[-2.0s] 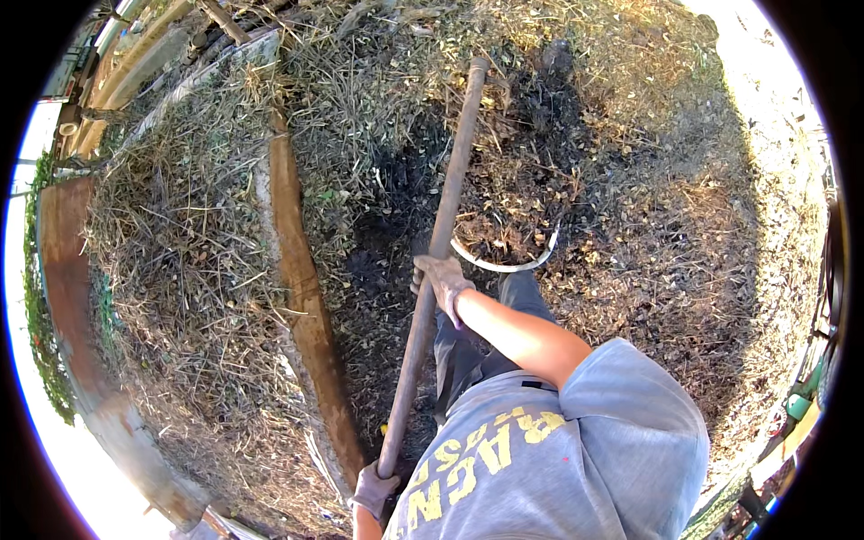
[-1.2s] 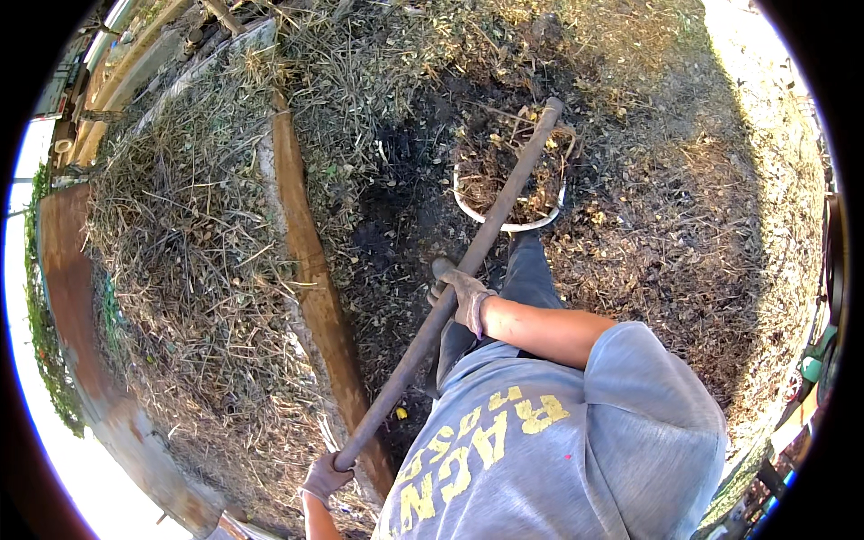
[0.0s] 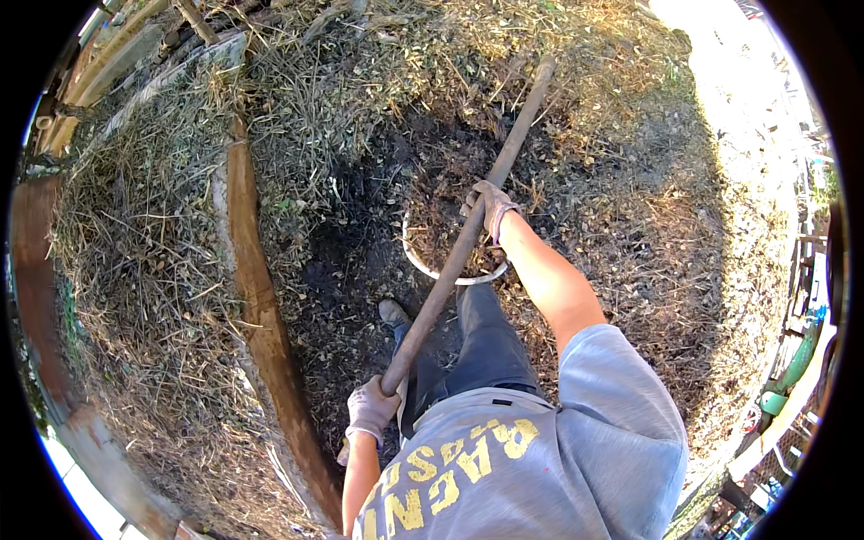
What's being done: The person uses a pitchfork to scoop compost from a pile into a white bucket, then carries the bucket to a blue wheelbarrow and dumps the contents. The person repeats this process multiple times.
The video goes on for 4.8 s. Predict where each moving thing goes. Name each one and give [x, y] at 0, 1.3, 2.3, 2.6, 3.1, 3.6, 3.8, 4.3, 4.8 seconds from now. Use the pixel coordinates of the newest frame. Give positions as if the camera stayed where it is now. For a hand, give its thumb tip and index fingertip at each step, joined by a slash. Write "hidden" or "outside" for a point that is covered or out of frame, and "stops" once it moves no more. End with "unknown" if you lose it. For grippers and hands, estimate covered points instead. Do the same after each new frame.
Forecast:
long wooden-handled pitchfork: [478, 216] [405, 316] [315, 153] [359, 138] [359, 138] [359, 138] [359, 138] [359, 138] hidden
white plastic scoop bucket: [455, 232] [455, 232] [455, 232] [455, 232] [450, 235] [448, 234] [449, 225] [433, 223] [483, 131]
left hand: [395, 392]/[386, 384] [318, 505]/[308, 494] [287, 296]/[278, 294] [365, 236]/[362, 237] [392, 211]/[389, 215] [389, 214]/[395, 218] [387, 227]/[392, 229] [319, 233]/[327, 230] [307, 129]/[311, 140]
right hand: [478, 183]/[475, 187] [372, 351]/[368, 350] [524, 319]/[521, 322] [508, 248]/[510, 250] [501, 230]/[503, 231] [498, 231]/[497, 234] [498, 233]/[498, 237] [501, 243]/[497, 247] [566, 152]/[555, 152]

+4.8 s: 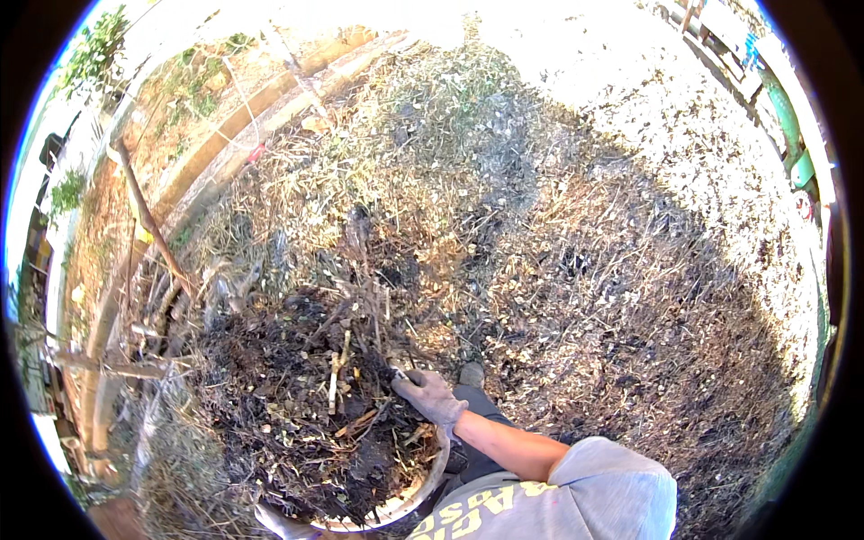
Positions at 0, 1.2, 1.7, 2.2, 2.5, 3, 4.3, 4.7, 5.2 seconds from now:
white plastic scoop bucket: [331, 425] outside outside outside outside outside outside [732, 1] [734, 10]
left hand: [251, 496]/[261, 489] outside outside outside outside outside outside outside outside
right hand: [396, 388]/[396, 381] outside outside outside outside outside [742, 12]/[742, 12] unknown

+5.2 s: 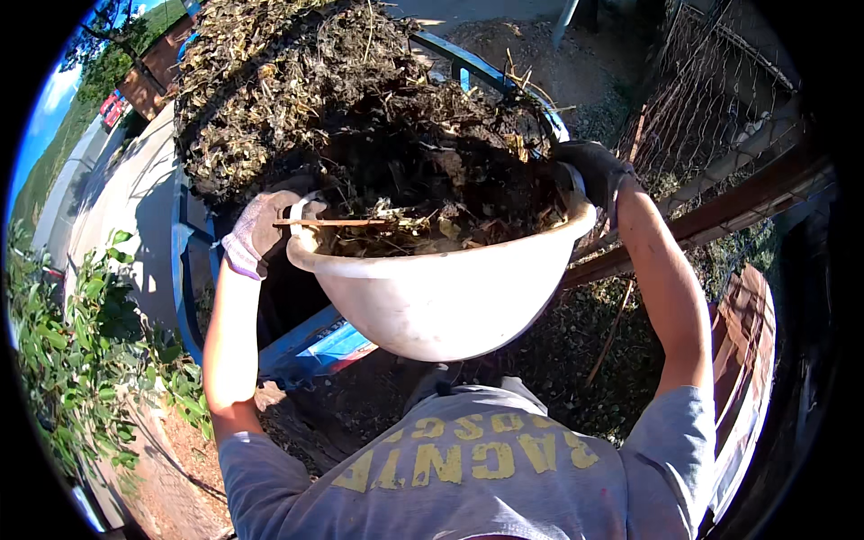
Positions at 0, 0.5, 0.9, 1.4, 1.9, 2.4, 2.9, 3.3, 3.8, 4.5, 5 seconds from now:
white plastic scoop bucket: [439, 256] [411, 231] [406, 239] [309, 82] [360, 119] [383, 114] [395, 95] [383, 76] [304, 121] [420, 305] [593, 340]
left hand: [300, 218]/[306, 215] [304, 192]/[305, 175] [283, 206]/[301, 194] [179, 85]/[205, 75] [240, 92]/[249, 87] [283, 88]/[282, 88] [267, 63]/[278, 48] [254, 5]/[279, 4] [176, 119]/[181, 115] [163, 108]/[197, 99] [599, 173]/[599, 158]
right hand: [550, 169]/[546, 166] [548, 160]/[545, 136] [512, 125]/[513, 104] outside [460, 31]/[467, 28] [472, 40]/[479, 25] [498, 23]/[506, 16] outside [415, 21]/[426, 18] [591, 271]/[558, 266] [684, 395]/[650, 384]

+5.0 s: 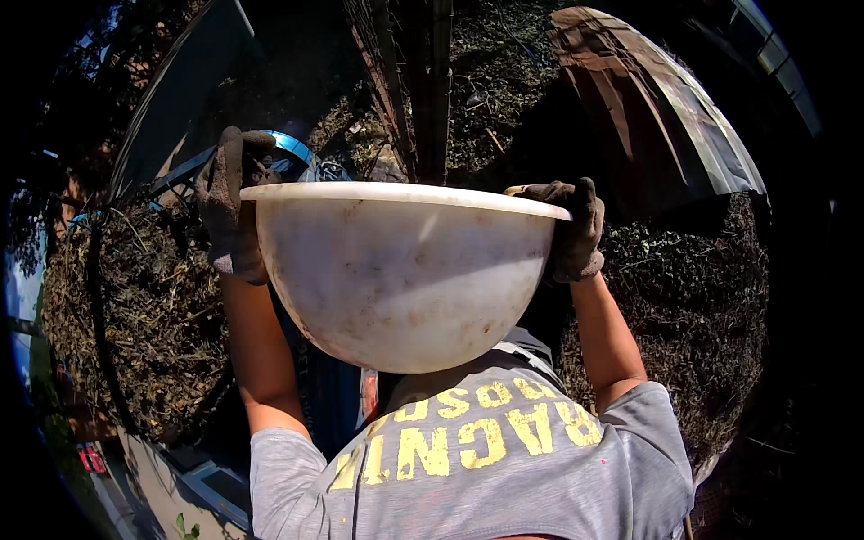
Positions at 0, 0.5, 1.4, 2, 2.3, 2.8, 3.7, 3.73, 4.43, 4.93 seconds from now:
white plastic scoop bucket: [408, 270] [613, 298] [703, 365] [737, 392] [759, 376] [773, 375] [781, 360] [784, 364] [790, 345] [789, 324]
left hand: [243, 164]/[245, 144] [538, 193]/[540, 201] [630, 248]/[623, 247] [734, 269]/[727, 267] [770, 272]/[765, 272] [768, 284]/[762, 280] [779, 272]/[776, 270] [780, 276]/[778, 274] [791, 276]/[788, 275] [777, 282]/[774, 283]
right hand: [589, 178]/[542, 210] [670, 278]/[659, 295] [717, 368]/[709, 385] [743, 398]/[733, 412] [764, 382]/[755, 394] [778, 381]/[772, 392] [784, 364]/[780, 374] [786, 362]/[782, 371] [792, 348]/[789, 356] [790, 323]/[789, 328]

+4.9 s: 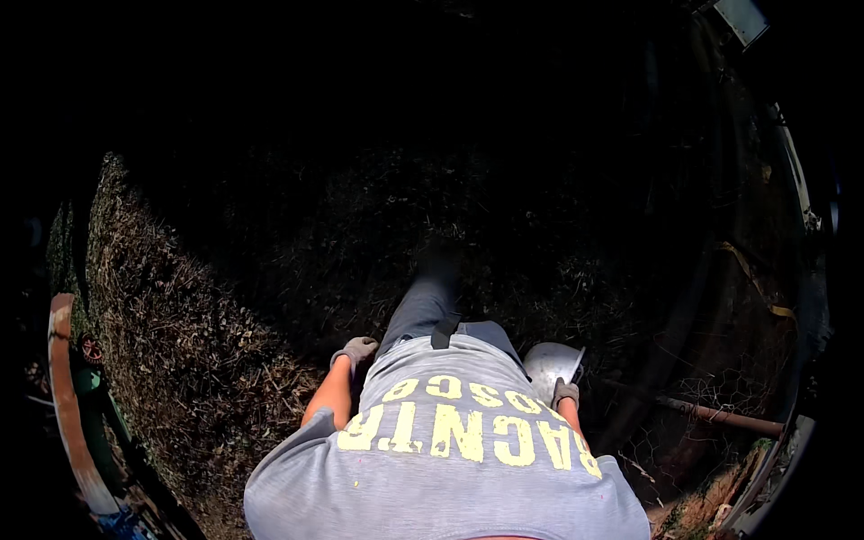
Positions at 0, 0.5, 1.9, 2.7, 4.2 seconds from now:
white plastic scoop bucket: [552, 370] [538, 177] [409, 52] [427, 69] [422, 93]
left hand: [364, 340]/[363, 343] [367, 147]/[365, 149] [505, 16]/[503, 19] [492, 23]/[492, 27] [505, 19]/[507, 24]
right hand: [547, 375]/[557, 382] [540, 178]/[550, 187] [419, 44]/[404, 47] [401, 46]/[403, 49] [558, 57]/[555, 55]

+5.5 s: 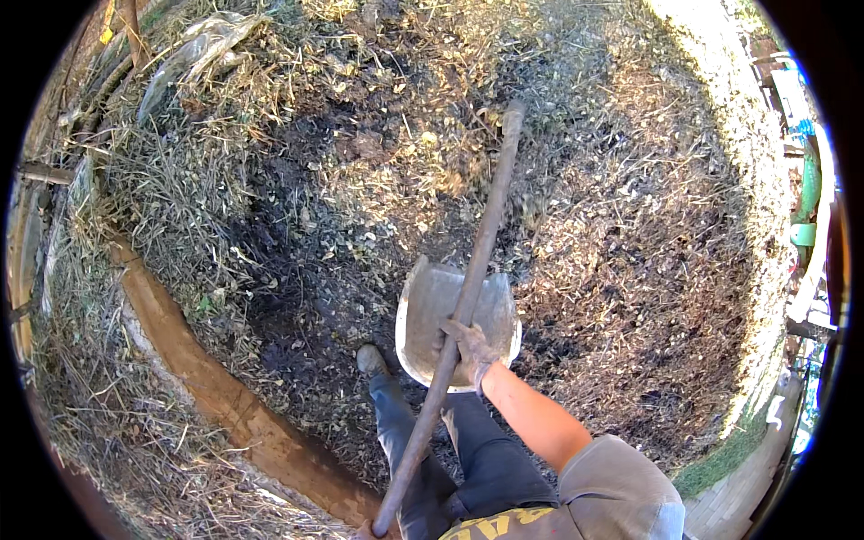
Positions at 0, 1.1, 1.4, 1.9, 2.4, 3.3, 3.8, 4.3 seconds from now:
long wooden-handled pitchfork: [474, 281] [505, 289] [479, 321] [473, 393] [583, 308] [566, 361] [526, 349] [502, 345]
left hand: [392, 533]/[370, 510] [431, 505]/[415, 499] outside outside [415, 478]/[406, 469] [439, 427]/[435, 416] outside/[388, 537] [409, 536]/[398, 531]
right hand: [446, 314]/[450, 314] [525, 276]/[525, 281] [489, 317]/[492, 321] [450, 440]/[452, 440] [619, 274]/[614, 281] [627, 307]/[624, 312] [534, 343]/[534, 347] [509, 334]/[508, 335]

